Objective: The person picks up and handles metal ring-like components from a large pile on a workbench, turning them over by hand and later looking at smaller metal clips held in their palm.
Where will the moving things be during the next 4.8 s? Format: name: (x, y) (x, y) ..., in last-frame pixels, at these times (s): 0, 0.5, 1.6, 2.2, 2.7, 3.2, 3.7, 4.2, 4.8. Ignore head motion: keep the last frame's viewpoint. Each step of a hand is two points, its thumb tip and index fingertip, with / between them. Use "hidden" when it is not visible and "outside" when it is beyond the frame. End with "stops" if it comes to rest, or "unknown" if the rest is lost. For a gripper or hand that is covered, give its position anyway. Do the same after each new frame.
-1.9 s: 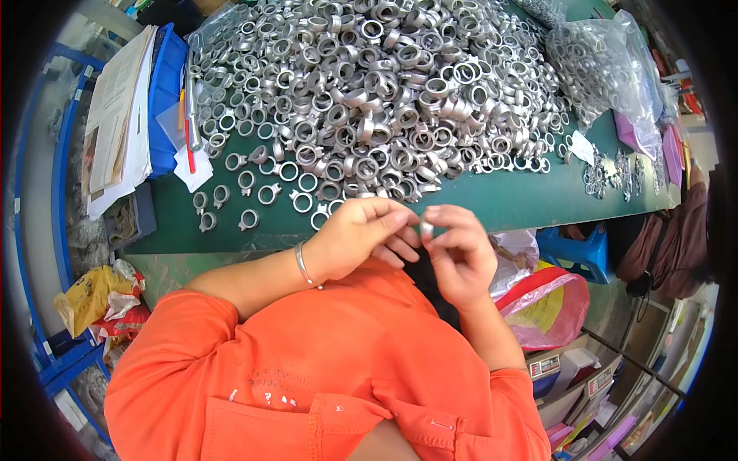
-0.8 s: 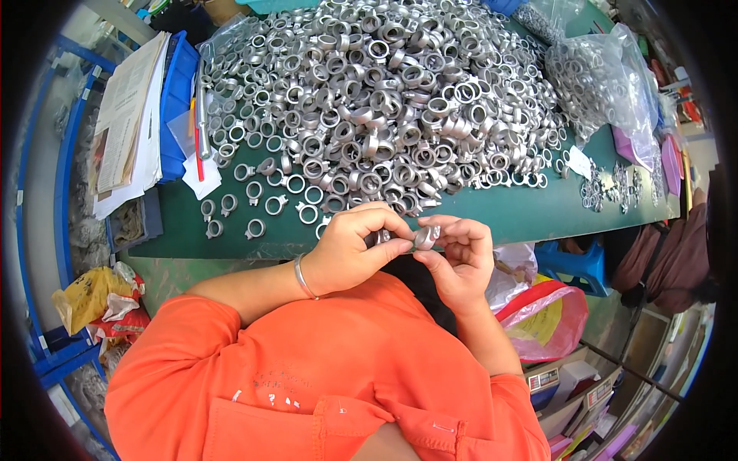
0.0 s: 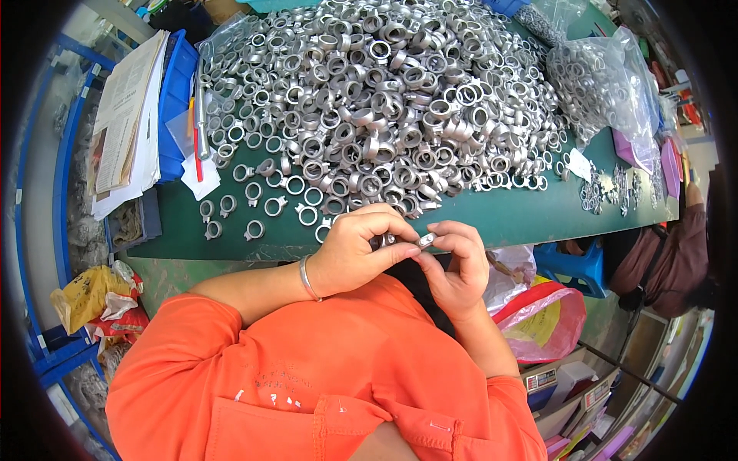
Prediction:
silver metal ring: (426, 241) (596, 151) hidden hidden hidden hidden hidden hidden hidden
silver metal ring: hidden hidden (431, 218) (435, 218) (438, 230) (436, 232) (435, 236) (655, 92) hidden
handful of metal rings: (385, 240) (375, 237) (395, 222) (392, 224) (387, 222) (392, 232) (396, 236) (381, 231) (386, 228)
left hand: (411, 250)/(411, 238) (403, 245)/(401, 239) (421, 230)/(422, 215) (423, 232)/(423, 221) (416, 225)/(417, 218) (421, 237)/(422, 229) (423, 245)/(420, 237) (411, 240)/(409, 230) (412, 234)/(413, 229)
right hand: (418, 250)/(438, 241) (579, 155)/(604, 147) (440, 213)/(443, 205) (429, 232)/(444, 205) (432, 246)/(460, 231) (436, 240)/(439, 222) (437, 240)/(437, 227) (652, 96)/(658, 92) (436, 239)/(439, 232)

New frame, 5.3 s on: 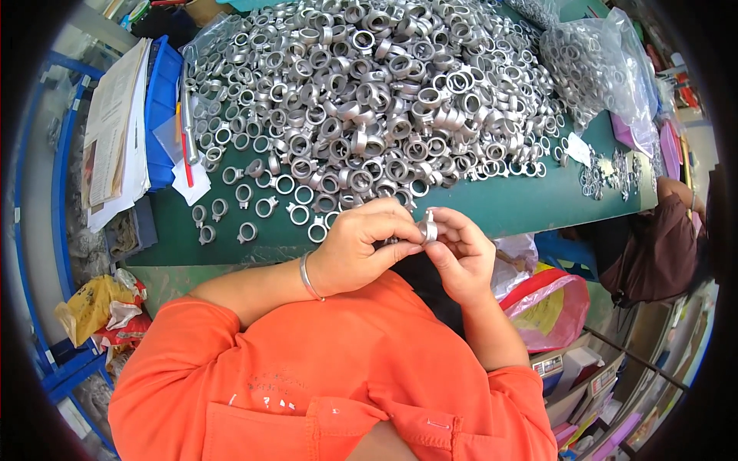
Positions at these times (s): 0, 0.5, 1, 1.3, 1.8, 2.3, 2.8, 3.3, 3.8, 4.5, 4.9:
silver metal ring: (430, 228) (426, 233) (399, 228) hidden hidden hidden hidden hidden hidden hidden hidden
silver metal ring: hidden hidden (435, 178) (435, 180) (427, 211) (439, 210) (421, 206) (376, 230) hidden hidden hidden
handful of metal rings: (379, 228) (383, 233) (381, 233) (371, 217) (388, 223) (381, 213) (368, 211) (369, 233) (380, 214) (372, 214) (377, 217)
left hand: (413, 248)/(418, 241) (413, 241)/(411, 230) (394, 212)/(411, 216) (399, 215)/(399, 216) (416, 229)/(415, 219) (410, 217)/(415, 205) (394, 212)/(397, 208) (377, 201)/(394, 213) (351, 169)/(404, 187) (400, 221)/(401, 209) (406, 230)/(409, 209)
right hand: (427, 246)/(431, 212) (420, 245)/(433, 223) (430, 185)/(439, 174) (435, 187)/(444, 174) (442, 207)/(449, 188) (430, 223)/(440, 207) (429, 210)/(425, 195) (410, 187)/(415, 176) (397, 222)/(401, 208) (431, 221)/(430, 205) (430, 224)/(417, 204)

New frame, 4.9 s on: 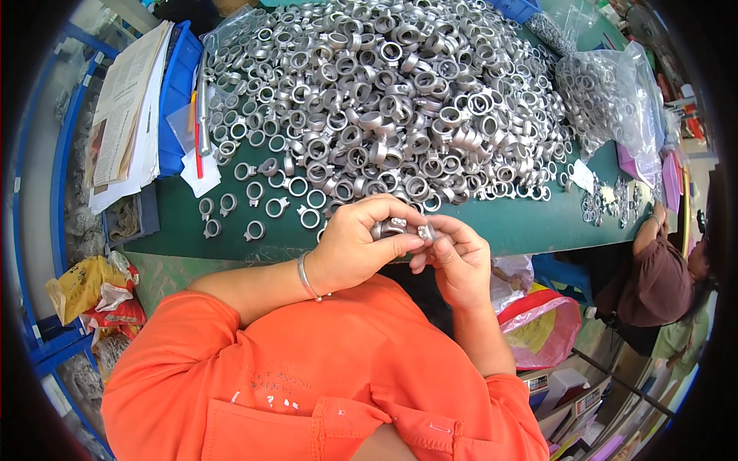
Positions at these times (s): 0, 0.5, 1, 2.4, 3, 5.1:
handful of metal rings: (389, 227) (388, 233) (377, 231) hidden (535, 315) hidden
left hand: (416, 242)/(420, 222) (415, 249)/(418, 233) (379, 214)/(385, 218) (454, 219)/(467, 203) (441, 207)/(456, 199) (433, 233)/(453, 219)
right hand: (439, 239)/(426, 217) (445, 234)/(416, 249) (423, 205)/(430, 199) (470, 177)/(430, 172) (551, 315)/(551, 296) (560, 312)/(568, 307)

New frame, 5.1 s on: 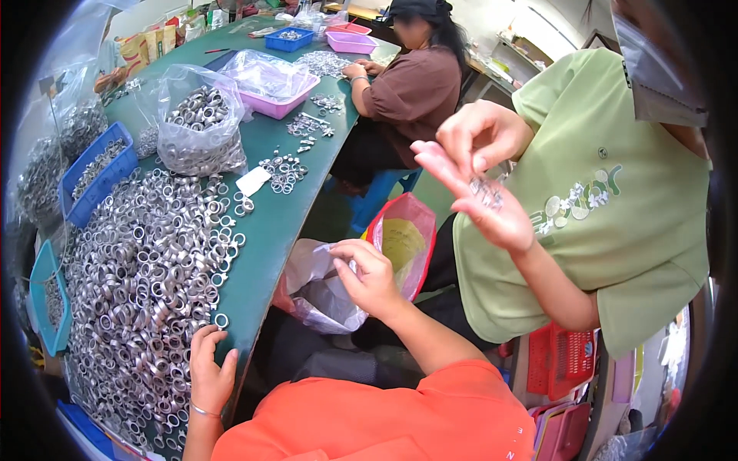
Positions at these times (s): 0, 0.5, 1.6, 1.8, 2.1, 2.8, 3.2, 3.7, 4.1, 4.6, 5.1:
left hand: (231, 356)/(223, 339) (213, 332)/(207, 324) (290, 355)/(282, 346) (290, 354)/(285, 343) (288, 346)/(286, 338) (285, 338)/(289, 328) (273, 334)/(277, 329) (281, 350)/(291, 331) (273, 343)/(288, 326) (272, 340)/(282, 322) (267, 336)/(269, 319)
right hand: (339, 263)/(337, 254) (274, 363)/(231, 310) (287, 376)/(253, 320) (290, 376)/(254, 320) (294, 372)/(258, 318) (290, 366)/(263, 311) (291, 370)/(298, 331) (287, 364)/(255, 309) (286, 364)/(253, 309) (286, 364)/(256, 310) (282, 368)/(250, 310)

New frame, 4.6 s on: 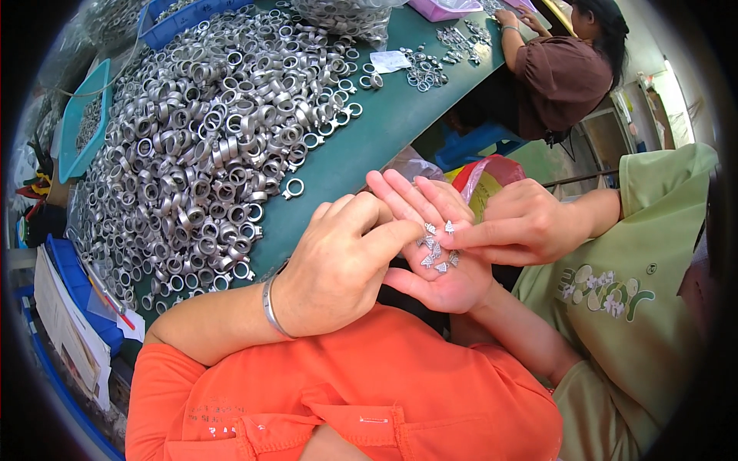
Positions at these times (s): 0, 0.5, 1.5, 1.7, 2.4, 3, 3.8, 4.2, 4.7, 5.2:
left hand: (385, 241)/(417, 229) (385, 236)/(409, 222) (423, 246)/(452, 235) (427, 265)/(455, 254) (393, 209)/(428, 189) (429, 235)/(447, 232) (455, 241)/(463, 233) (455, 251)/(461, 238) (457, 246)/(468, 233) (396, 113)/(424, 131)
right hand: (381, 270)/(375, 201) (381, 274)/(372, 198) (394, 275)/(417, 181) (390, 278)/(395, 191) (384, 286)/(374, 209) (387, 277)/(379, 204) (404, 279)/(405, 227) (403, 279)/(404, 226) (402, 280)/(391, 219) (397, 272)/(382, 209)

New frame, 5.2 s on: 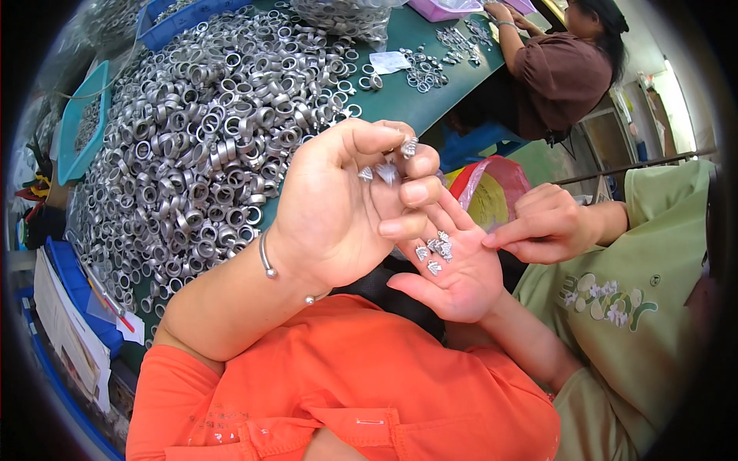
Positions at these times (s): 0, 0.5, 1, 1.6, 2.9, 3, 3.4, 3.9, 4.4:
handful of small metal clips: (435, 250) (435, 250) (453, 250) (449, 260) (440, 257) (443, 261) (435, 241) (424, 214) (226, 151)
left hand: (384, 122)/(412, 140) (468, 249)/(459, 235) (440, 247)/(434, 232) (437, 269)/(444, 244) (418, 268)/(426, 243) (413, 265)/(421, 246) (472, 267)/(478, 251) (465, 240)/(452, 231) (418, 136)/(426, 153)
right hand: (390, 280)/(375, 217) (395, 279)/(382, 215) (394, 273)/(381, 205) (395, 278)/(384, 202) (381, 282)/(364, 210) (380, 281)/(366, 214) (388, 276)/(377, 202) (390, 283)/(380, 191) (386, 265)/(383, 186)

